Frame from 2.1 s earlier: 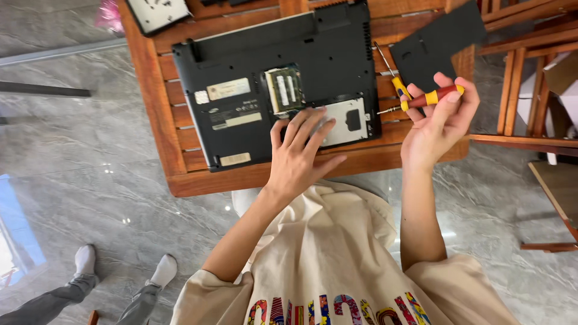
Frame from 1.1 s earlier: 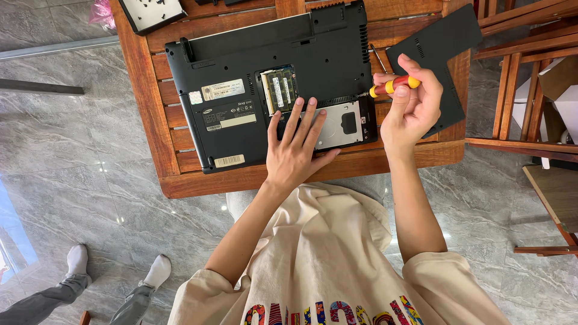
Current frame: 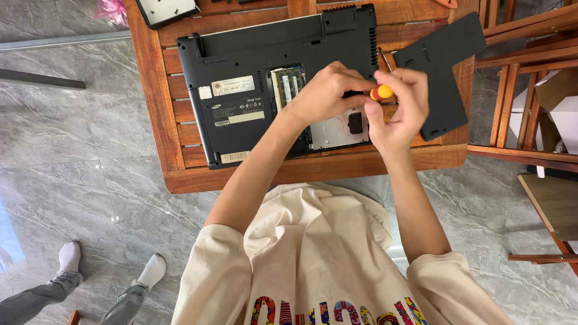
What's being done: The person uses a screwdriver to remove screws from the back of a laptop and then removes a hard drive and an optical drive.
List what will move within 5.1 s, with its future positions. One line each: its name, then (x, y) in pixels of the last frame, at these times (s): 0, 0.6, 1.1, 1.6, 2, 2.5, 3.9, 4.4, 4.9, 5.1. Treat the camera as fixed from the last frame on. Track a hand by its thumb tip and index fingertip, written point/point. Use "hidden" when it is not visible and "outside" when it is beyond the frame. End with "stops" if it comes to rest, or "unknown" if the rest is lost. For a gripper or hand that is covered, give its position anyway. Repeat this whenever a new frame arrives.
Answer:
red and yellow screwdriver: (380, 93) (383, 84) (386, 80) (394, 77) (394, 76) (395, 83) (388, 82) (389, 83) (384, 82) (388, 85)
left hand: (373, 104)/(375, 97) (380, 100)/(380, 90) (388, 98)/(379, 86) (382, 93)/(388, 78) (387, 96)/(371, 89) (384, 98)/(387, 85) (384, 109)/(371, 90) (383, 103)/(369, 91) (381, 99)/(380, 86) (379, 101)/(380, 90)
right hand: (364, 102)/(377, 74) (371, 84)/(374, 69) (389, 84)/(388, 68) (392, 77)/(399, 66) (380, 74)/(398, 66) (398, 84)/(393, 68) (374, 87)/(391, 71) (379, 82)/(389, 66) (381, 84)/(383, 68) (389, 85)/(387, 67)

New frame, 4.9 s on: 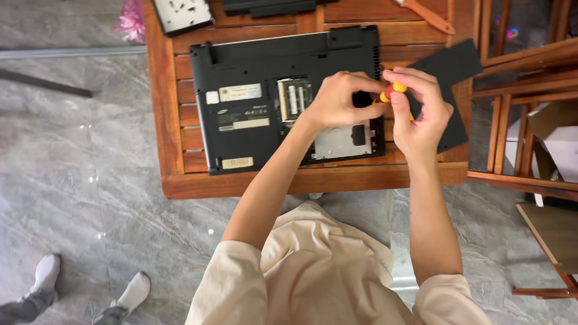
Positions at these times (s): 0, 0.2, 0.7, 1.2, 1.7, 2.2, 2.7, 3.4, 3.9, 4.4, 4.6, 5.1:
red and yellow screwdriver: (391, 92) (395, 96) (396, 94) (399, 89) (400, 95) (403, 85) (395, 94) (395, 89) (404, 99) (396, 91) (396, 90) (401, 84)
left hand: (387, 111)/(386, 100) (385, 113)/(386, 104) (389, 114)/(387, 99) (390, 115)/(380, 101) (391, 113)/(384, 98) (390, 102)/(394, 89) (394, 114)/(391, 93) (392, 115)/(387, 94) (390, 119)/(384, 101) (389, 113)/(386, 103) (390, 113)/(382, 102) (392, 109)/(389, 96)
right hand: (389, 93)/(390, 79) (396, 95)/(393, 79) (384, 92)/(394, 81) (381, 89)/(400, 79) (385, 96)/(406, 72) (404, 84)/(401, 74) (384, 93)/(390, 83) (389, 87)/(394, 73) (379, 99)/(405, 84) (400, 90)/(399, 71) (387, 93)/(397, 74) (403, 85)/(405, 70)

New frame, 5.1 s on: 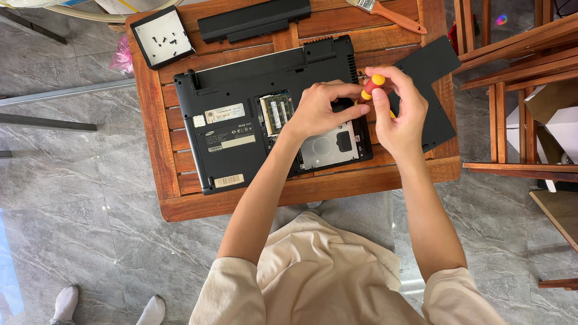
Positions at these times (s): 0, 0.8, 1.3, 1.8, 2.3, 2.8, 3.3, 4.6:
red and yellow screwdriver: (371, 87) (370, 97) (366, 97) (360, 94) (364, 91) (387, 89) (415, 89) (393, 136)
left hand: (369, 111)/(365, 99) (370, 113)/(366, 103) (369, 119)/(366, 101) (370, 122)/(353, 104) (369, 119)/(361, 96) (370, 125)/(368, 93) (352, 99)/(352, 91) (163, 49)/(168, 52)
right hand: (373, 88)/(373, 73) (368, 98)/(372, 80) (363, 95)/(364, 81) (353, 101)/(370, 82) (349, 91)/(360, 77) (388, 76)/(397, 63) (441, 71)/(443, 67) (407, 121)/(402, 117)

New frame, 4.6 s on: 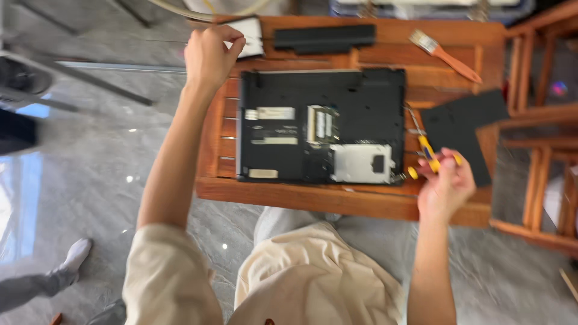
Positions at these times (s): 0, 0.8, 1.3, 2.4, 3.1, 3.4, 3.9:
left hand: (241, 44)/(243, 47) (391, 182)/(393, 165) (391, 180)/(393, 164) (413, 183)/(410, 167) (414, 182)/(408, 174) (410, 179)/(422, 168) (409, 181)/(414, 173)
right hand: (446, 155)/(441, 152) (452, 177)/(451, 160) (439, 185)/(445, 168) (409, 165)/(432, 163) (418, 165)/(431, 154) (424, 167)/(440, 163) (417, 166)/(434, 161)

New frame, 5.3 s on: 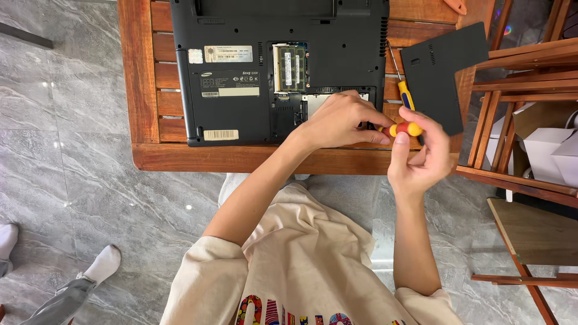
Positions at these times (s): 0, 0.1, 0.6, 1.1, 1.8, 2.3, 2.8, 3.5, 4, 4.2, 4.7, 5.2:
red and yellow screwdriver: (401, 130) (399, 130) (409, 130) (412, 127) (414, 121) (408, 118) (404, 120) (417, 114) (419, 112) (421, 112) (424, 116) (441, 113)
left hand: (388, 144)/(384, 134) (388, 144)/(383, 132) (391, 139)/(393, 129) (391, 136)/(396, 126) (393, 136)/(394, 125) (387, 137)/(386, 126) (389, 139)/(384, 127) (390, 124)/(396, 120) (389, 122)/(398, 118) (390, 121)/(399, 118) (390, 130)/(400, 113) (381, 126)/(386, 118)
right hand: (394, 128)/(412, 116) (384, 130)/(412, 118) (401, 130)/(413, 117) (411, 129)/(417, 111) (413, 121)/(418, 103) (396, 117)/(409, 103) (388, 124)/(409, 108) (412, 112)/(416, 99) (423, 116)/(423, 94) (424, 117)/(423, 95) (434, 119)/(437, 95) (463, 116)/(473, 92)

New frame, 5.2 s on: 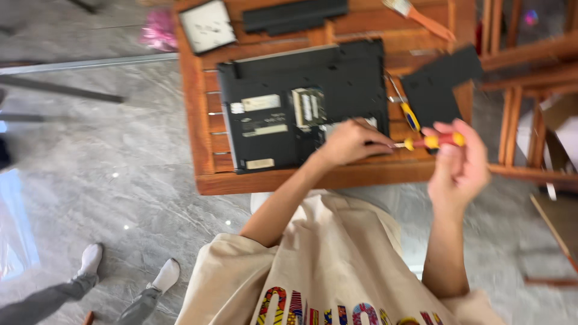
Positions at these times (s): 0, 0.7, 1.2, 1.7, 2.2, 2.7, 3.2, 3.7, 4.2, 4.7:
red and yellow screwdriver: (430, 142) (417, 131) (414, 127) (413, 146) (408, 153) (419, 138) (418, 132) (418, 125) (417, 118) (417, 118)
yellow and blue screwdriver: (406, 107) (406, 107) (406, 107) (406, 107) (406, 107) (406, 107) (410, 107) (411, 104) (430, 142) (431, 145)
left hand: (390, 150)/(393, 143) (241, 44)/(240, 36) (215, 40)/(211, 28) (284, 142)/(268, 125) (342, 168)/(331, 131) (336, 171)/(332, 128) (338, 168)/(335, 128) stops
right hand: (446, 144)/(454, 124) (453, 129)/(436, 126) (447, 126)/(433, 126) (422, 126)/(410, 121) (381, 157)/(384, 143) (405, 147)/(399, 134) (418, 119)/(421, 107) (405, 109)/(414, 107) (435, 144)/(434, 141) (440, 138)/(434, 143)

